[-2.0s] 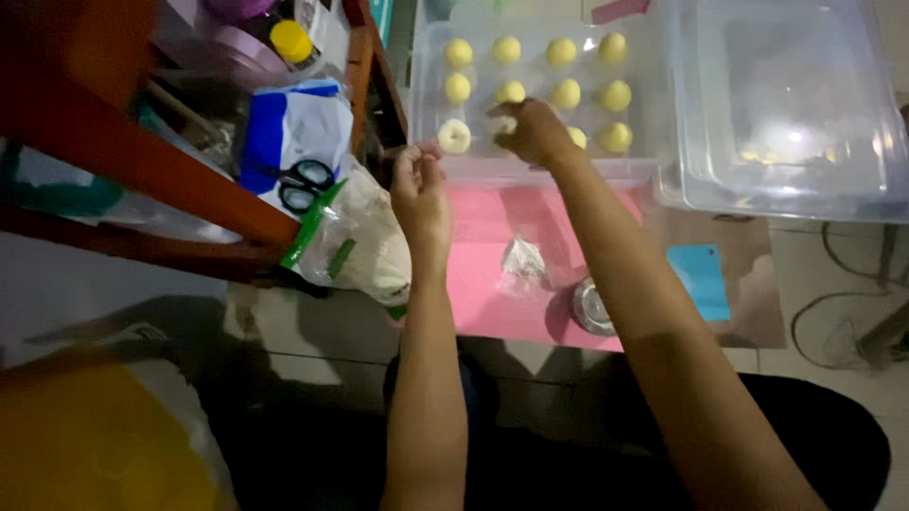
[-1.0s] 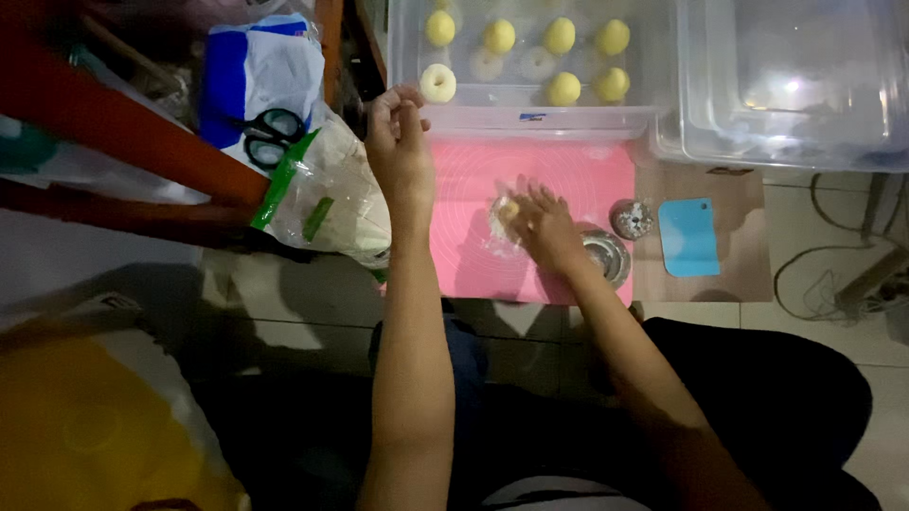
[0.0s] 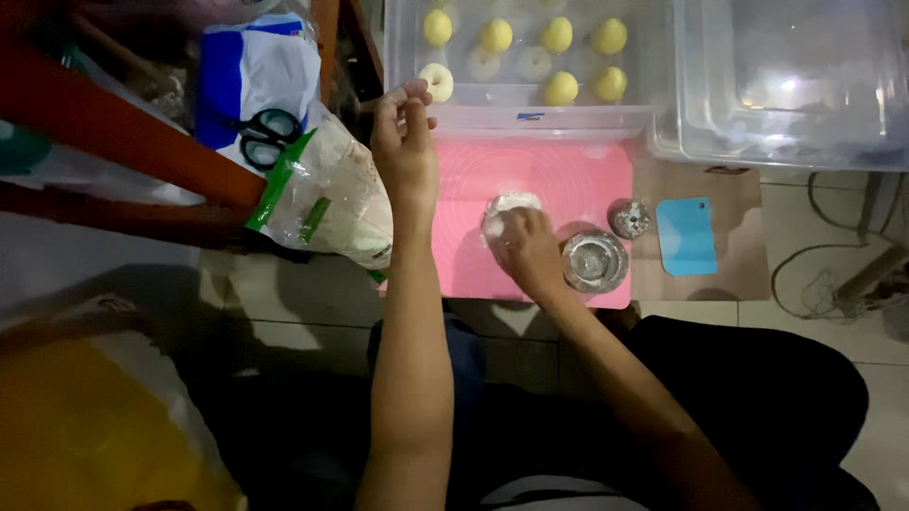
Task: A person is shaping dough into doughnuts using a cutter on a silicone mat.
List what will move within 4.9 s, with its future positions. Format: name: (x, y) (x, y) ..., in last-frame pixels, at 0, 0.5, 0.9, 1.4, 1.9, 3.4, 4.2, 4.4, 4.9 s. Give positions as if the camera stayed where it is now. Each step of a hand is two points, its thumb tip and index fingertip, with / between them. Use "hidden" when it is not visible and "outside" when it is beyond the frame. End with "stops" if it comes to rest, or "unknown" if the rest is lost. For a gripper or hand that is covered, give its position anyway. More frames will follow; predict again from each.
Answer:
pale yellow dough piece: hidden hidden hidden hidden (585, 242) (601, 260) stops
small clear doughnut cutter press: (628, 217) (628, 217) (628, 217) (628, 217) hidden (630, 217) (643, 224) (610, 249) (597, 257)
left hand: (409, 105)/(423, 89) (411, 104)/(422, 88) (415, 110)/(428, 94) (417, 106)/(433, 90) (520, 140)/(531, 139) (592, 273)/(596, 243) (590, 273)/(592, 228) (565, 265)/(571, 227) (555, 269)/(570, 230)
right hand: (495, 231)/(504, 212) (499, 227)/(499, 203) (505, 224)/(501, 200) (505, 211)/(507, 220) (588, 237)/(589, 231) (623, 238)/(620, 209) (630, 241)/(633, 202) (603, 259)/(599, 228) (592, 269)/(583, 241)

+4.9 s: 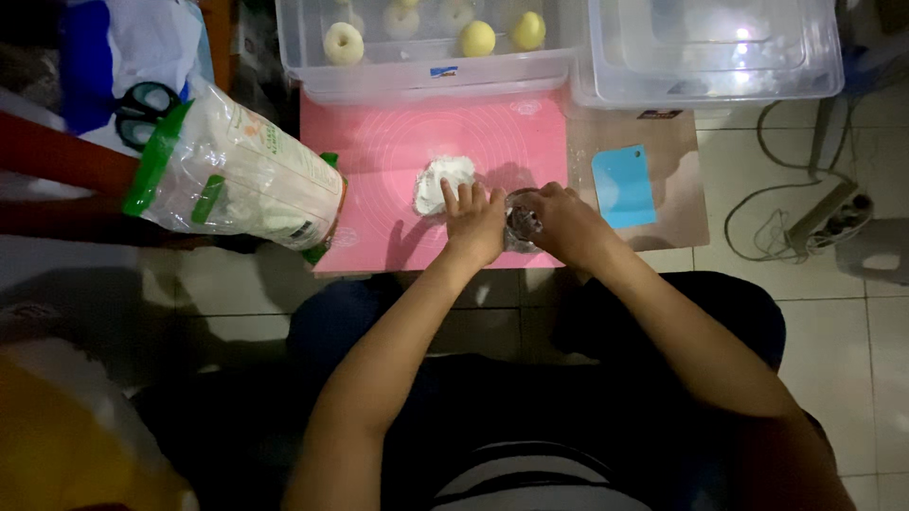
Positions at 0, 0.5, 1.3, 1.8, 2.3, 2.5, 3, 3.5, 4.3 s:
small clear doughnut cutter press: (525, 219) (521, 216) (532, 218) (526, 219) (532, 219) (527, 221) (564, 180) (566, 178) (574, 182)
left hand: (487, 235)/(499, 194) (490, 237)/(498, 196) (491, 234)/(506, 193) (492, 234)/(504, 194) (494, 238)/(507, 194) (499, 243)/(502, 192) (501, 247)/(505, 194) (503, 247)/(503, 193) (512, 238)/(486, 217)
right hand: (521, 232)/(511, 204) (529, 235)/(521, 210) (534, 225)/(524, 212) (529, 232)/(522, 220) (536, 230)/(511, 214) (533, 232)/(505, 211) (567, 212)/(548, 179) (552, 195)/(542, 183) (542, 236)/(527, 228)

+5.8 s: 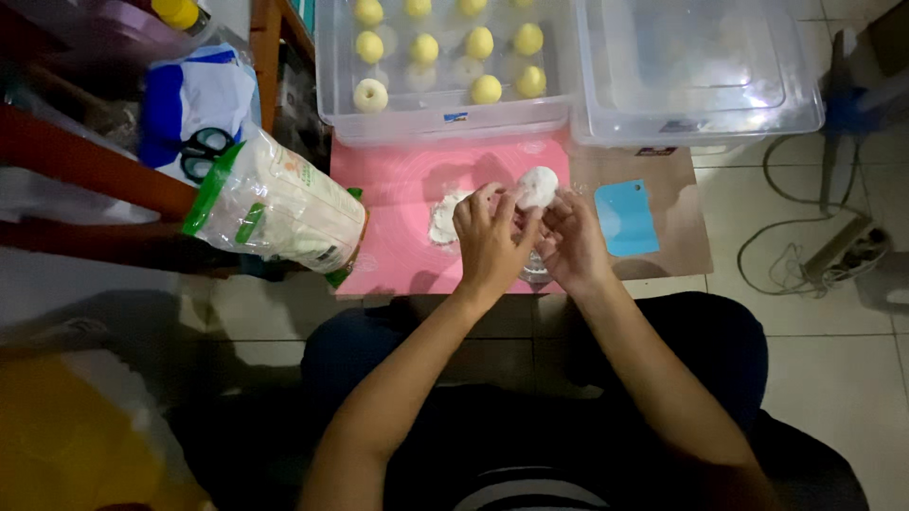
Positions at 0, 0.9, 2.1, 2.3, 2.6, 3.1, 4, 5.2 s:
pale yellow dough piece: (535, 189) (467, 169) (479, 171) (478, 166) (476, 175) (463, 177) (422, 90) (427, 92)
pale yellow dough piece: (486, 89) (486, 89) (486, 89) (486, 89) (486, 89) (486, 89) (486, 89) (436, 200)
left hand: (539, 212)/(516, 201) (480, 177)/(453, 181) (445, 139)/(454, 146) (443, 143)/(451, 150) (443, 136)/(468, 157) (430, 132)/(469, 169) (454, 192)/(437, 208) (392, 170)/(390, 186)
right hand: (559, 190)/(551, 210) (504, 155)/(494, 141) (503, 120)/(490, 156) (506, 121)/(471, 168) (492, 138)/(487, 173) (472, 155)/(465, 159) (412, 77)/(413, 65) (428, 212)/(433, 187)

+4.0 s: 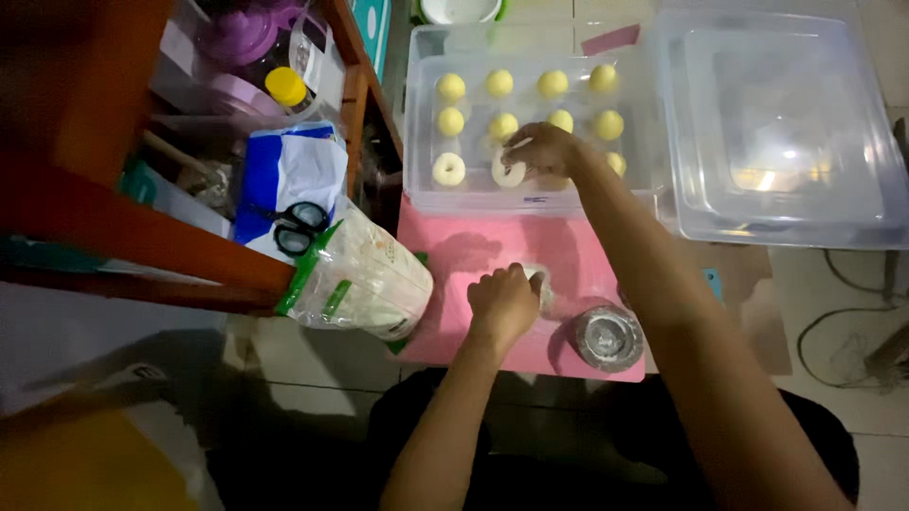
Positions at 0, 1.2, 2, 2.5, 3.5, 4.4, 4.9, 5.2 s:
pale yellow dough piece: (555, 179) (512, 276) (524, 294) (528, 289) (535, 280) (574, 297) (613, 335) (604, 335)
left hand: (541, 277)/(517, 286) (483, 252)/(473, 263) (496, 255)/(486, 263) (501, 258)/(485, 263) (507, 261)/(494, 268) (534, 272)/(517, 274) (562, 306)/(541, 305) (569, 312)/(555, 309)
right hand: (503, 157)/(502, 143) (506, 289)/(510, 262) (535, 301)/(518, 287) (517, 312)/(512, 292) (546, 276)/(539, 269) (568, 292)/(581, 292) (619, 348)/(614, 335) (608, 345)/(615, 321)

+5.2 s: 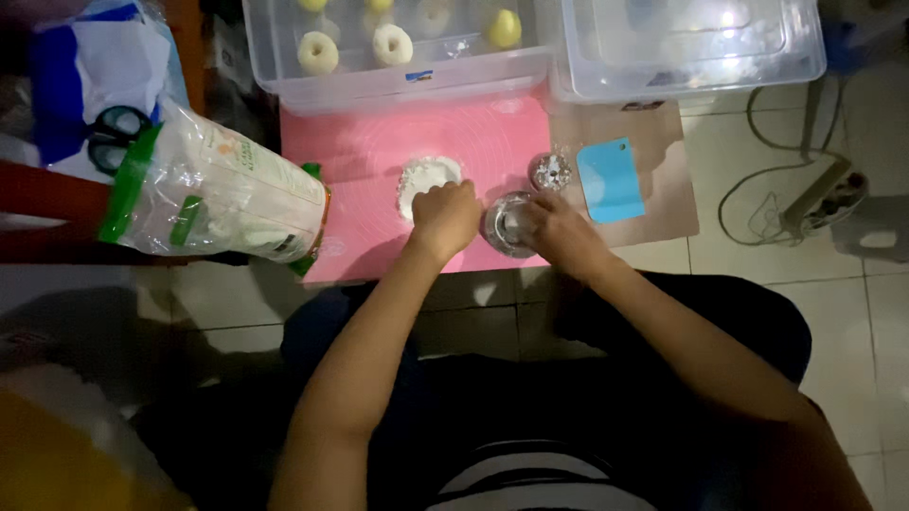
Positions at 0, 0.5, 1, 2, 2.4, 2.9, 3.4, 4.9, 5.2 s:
small clear doughnut cutter press: (550, 172) (549, 172) (547, 175) (517, 220) (516, 219) (513, 219) (514, 222) (514, 222) (545, 189)
left hand: (473, 206)/(462, 206) (525, 237)/(519, 202) (511, 240)/(519, 214) (486, 240)/(493, 200) (482, 236)/(494, 199) (479, 240)/(490, 204) (489, 245)/(496, 202) (482, 241)/(494, 203) (491, 244)/(497, 199)
right hand: (521, 235)/(525, 210) (555, 185)/(556, 168) (543, 186)/(536, 173) (519, 239)/(511, 212) (512, 241)/(504, 210) (516, 239)/(511, 215) (516, 238)/(504, 222) (533, 232)/(512, 220) (552, 210)/(527, 195)

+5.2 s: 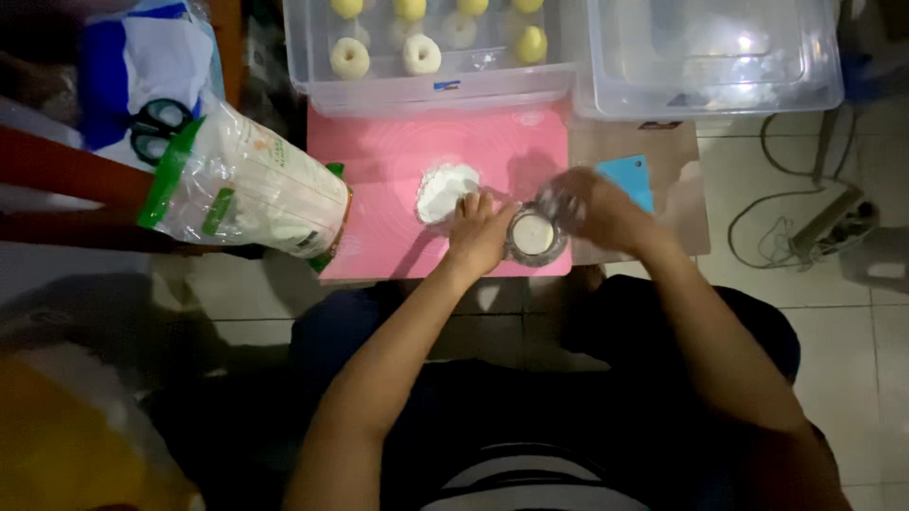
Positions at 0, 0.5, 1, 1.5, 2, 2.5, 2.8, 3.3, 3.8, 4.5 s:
pale yellow dough piece: (533, 234) (533, 234) (533, 234) (533, 234) (562, 192) (601, 171) (594, 177) (606, 187) (600, 189) (584, 194)
round clear doughnut mold base: (534, 236) (541, 240) (556, 245) (570, 256) hidden (585, 243) (598, 267) (600, 300) stops
small clear doughnut cutter press: (562, 203) (569, 180) (573, 178) (573, 178) (573, 178) hidden hidden hidden hidden hidden
left hand: (504, 253)/(513, 210) (505, 261)/(508, 214) (504, 258)/(509, 212) (519, 243)/(491, 215) (522, 194)/(517, 164) (519, 214)/(511, 201) (512, 234)/(499, 232) (479, 249)/(475, 240) (482, 249)/(480, 244) (546, 327)/(528, 341)
right hand: (566, 224)/(542, 208) (564, 207)/(561, 205) (544, 253)/(541, 247) (530, 254)/(530, 254) (563, 171)/(541, 179) (593, 167)/(584, 166) (584, 169)/(572, 168) (591, 180)/(575, 180) (591, 179)/(572, 184) (579, 190)/(568, 184)

